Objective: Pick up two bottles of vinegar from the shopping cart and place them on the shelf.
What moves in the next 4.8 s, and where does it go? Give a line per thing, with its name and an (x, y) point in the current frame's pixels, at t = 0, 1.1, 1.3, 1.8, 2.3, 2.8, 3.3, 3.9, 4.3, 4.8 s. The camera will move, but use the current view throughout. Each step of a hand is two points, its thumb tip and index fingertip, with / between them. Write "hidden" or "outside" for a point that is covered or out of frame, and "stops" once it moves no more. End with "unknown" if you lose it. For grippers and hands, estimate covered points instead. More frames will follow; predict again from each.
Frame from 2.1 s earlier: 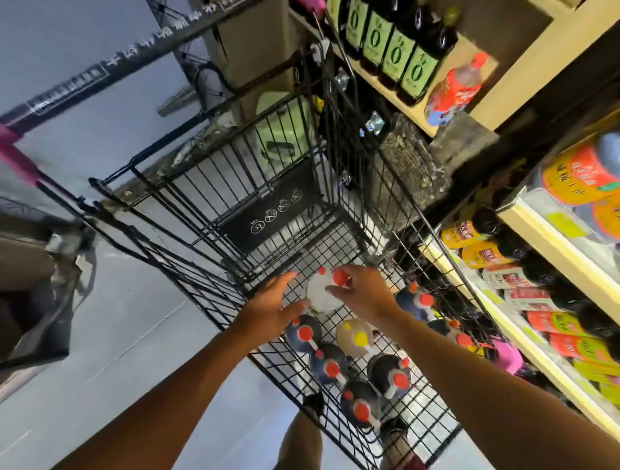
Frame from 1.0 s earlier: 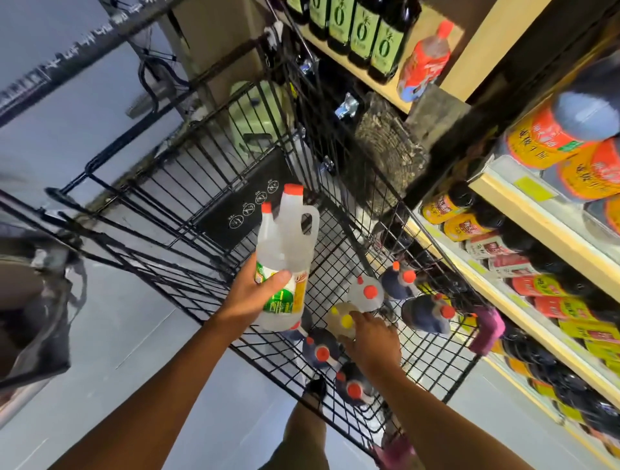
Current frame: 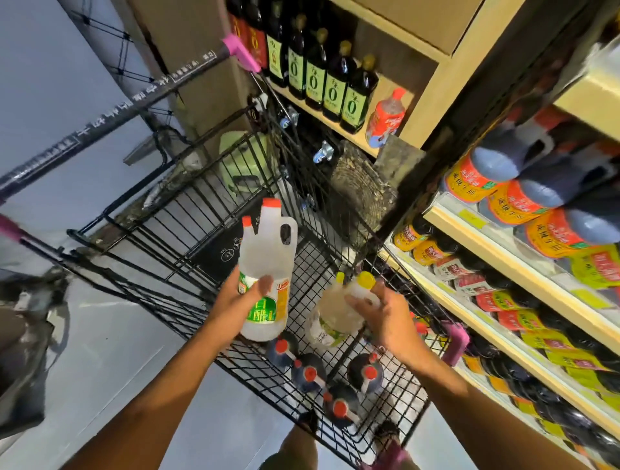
clear white vinegar jug with red caps: (265, 272) outside hidden hidden hidden hidden hidden hidden hidden hidden
pale yellow vinegar jug with yellow caps: (339, 312) outside hidden hidden hidden hidden hidden hidden hidden hidden
left hand: (273, 275)/(266, 262) outside unknown

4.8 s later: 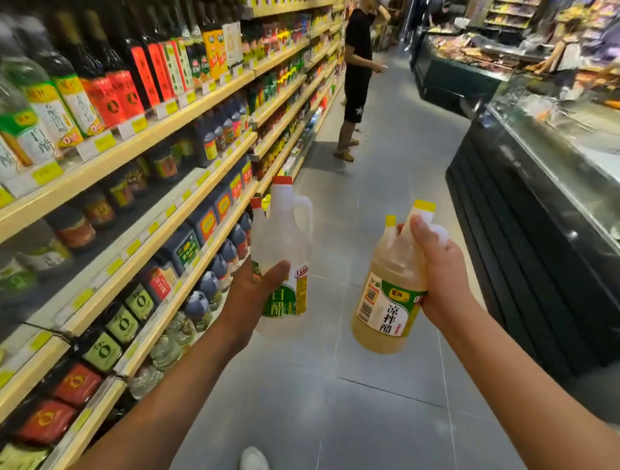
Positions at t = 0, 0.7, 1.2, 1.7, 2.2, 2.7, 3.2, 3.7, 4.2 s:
clear white vinegar jug with red caps: (281, 259) (169, 217) (103, 267) (72, 311) (30, 335) (16, 353) (13, 347) (35, 321) (58, 281)
pale yellow vinegar jug with yellow caps: (394, 282) (253, 200) (185, 211) (144, 233) (84, 243) (74, 255) stops
left hand: (287, 260)/(277, 246) (171, 202)/(162, 203) (121, 239)/(90, 245) (96, 275)/(54, 289) (58, 301)/(12, 317) (49, 319)/outside (48, 314)/outside (64, 291)/(6, 301) (94, 267)/(32, 264)
right hand: (414, 219)/(400, 230) (240, 147)/(238, 157) (158, 157)/(157, 168) (110, 193)/(111, 198) (72, 224)/(60, 222) (60, 232)/(61, 233) (48, 227)/(40, 222) (97, 247)/(77, 240) (86, 288)/(56, 261)

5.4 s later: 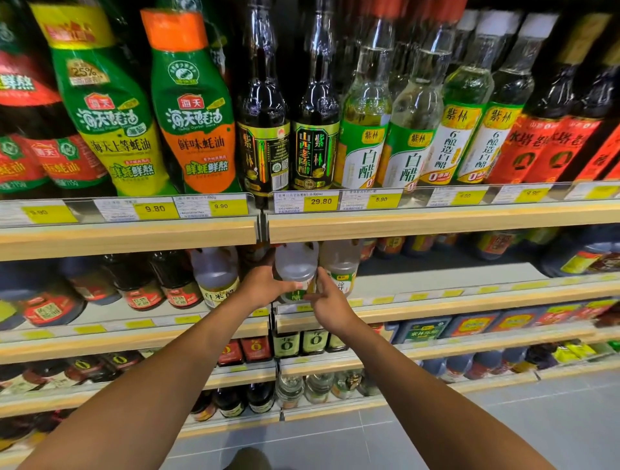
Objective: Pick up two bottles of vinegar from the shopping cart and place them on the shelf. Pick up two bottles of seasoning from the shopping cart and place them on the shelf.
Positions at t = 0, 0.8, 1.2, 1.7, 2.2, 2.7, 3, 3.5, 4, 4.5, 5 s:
left hand: (305, 286)/(293, 267) (303, 297)/(284, 258) (288, 323)/(264, 270) (134, 390)/(79, 330) outside unknown
right hand: (314, 298)/(309, 265) (326, 298)/(336, 263) (338, 311)/(349, 248) (243, 346)/(228, 269) outside unknown

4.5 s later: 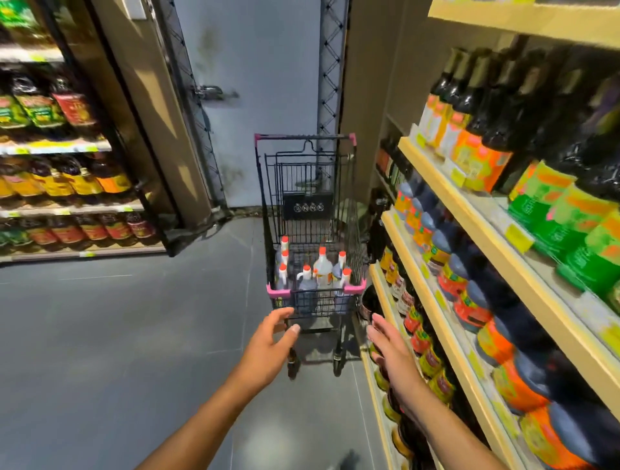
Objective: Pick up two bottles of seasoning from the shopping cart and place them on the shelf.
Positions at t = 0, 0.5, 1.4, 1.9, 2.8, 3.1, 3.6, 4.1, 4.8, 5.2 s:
dark jug with red-orange picture label: (285, 252) (285, 252) (285, 252) (285, 252) (289, 245) (297, 215) (300, 200) (297, 203) (293, 194) (298, 172)
dark jug with yellow circle on red label: (284, 266) (284, 266) (284, 266) (284, 266) (284, 266) (284, 266) (284, 266) (284, 265) (295, 240) (314, 189)
left hand: (299, 324)/(297, 310) (272, 244)/(274, 237) (283, 196)/(287, 200) (290, 203)/(294, 208) (289, 199)/(292, 207) (292, 195)/(296, 199) (293, 183)/(304, 193) (296, 181)/(300, 191) (292, 168)/(298, 183) (294, 148)/(303, 159)
right hand: (368, 326)/(370, 312) (331, 242)/(329, 240) (314, 228)/(311, 228) (298, 232)/(297, 237) (290, 229)/(292, 227) (306, 194)/(306, 197) (318, 173)/(313, 175) (282, 242)/(286, 248) (298, 220)/(298, 222) (321, 158)/(320, 165)

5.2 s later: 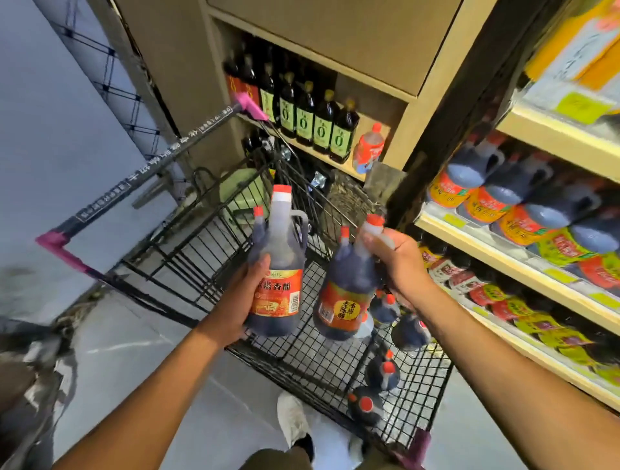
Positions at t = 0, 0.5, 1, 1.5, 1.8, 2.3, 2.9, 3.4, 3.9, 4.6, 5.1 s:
dark jug with red-orange picture label: (276, 269) (343, 261) (464, 282) outside outside outside hidden hidden hidden hidden hidden
dark jug with yellow circle on red label: (349, 284) (429, 264) (579, 340) outside outside hidden hidden hidden hidden hidden hidden
left hand: (275, 256)/(283, 247) (357, 246)/(352, 246) (514, 265)/(497, 278) outside outside unknown
right hand: (357, 236)/(360, 249) (472, 176)/(456, 189) outside outside unknown

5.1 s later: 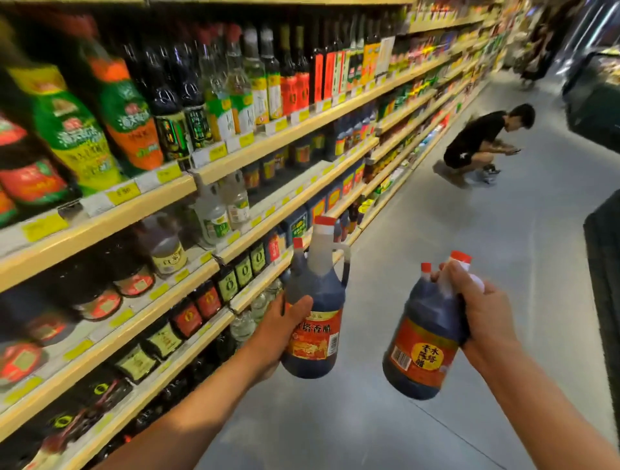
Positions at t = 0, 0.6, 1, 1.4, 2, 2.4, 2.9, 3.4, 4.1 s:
dark jug with red-orange picture label: (314, 304) (297, 239) (325, 214) (312, 191) (319, 192) (319, 193) (313, 189) (290, 201) (285, 203)
dark jug with yellow circle on red label: (428, 331) (371, 220) (378, 192) (357, 177) (359, 168) (354, 166) (338, 158) (305, 157) (283, 174)
left hand: (320, 299)/(310, 283) (302, 224)/(286, 230) (340, 202)/(312, 214) (326, 180)/(301, 193) (323, 184)/(307, 190) (323, 186)/(307, 191) (325, 177)/(296, 190) (296, 193)/(279, 199) (297, 191)/(268, 206)
right hand: (453, 265)/(441, 278) (367, 176)/(359, 188) (367, 155)/(361, 167) (348, 144)/(343, 157) (345, 140)/(341, 151) (340, 138)/(338, 148) (324, 141)/(321, 144) (299, 161)/(294, 156) (278, 161)/(275, 160)

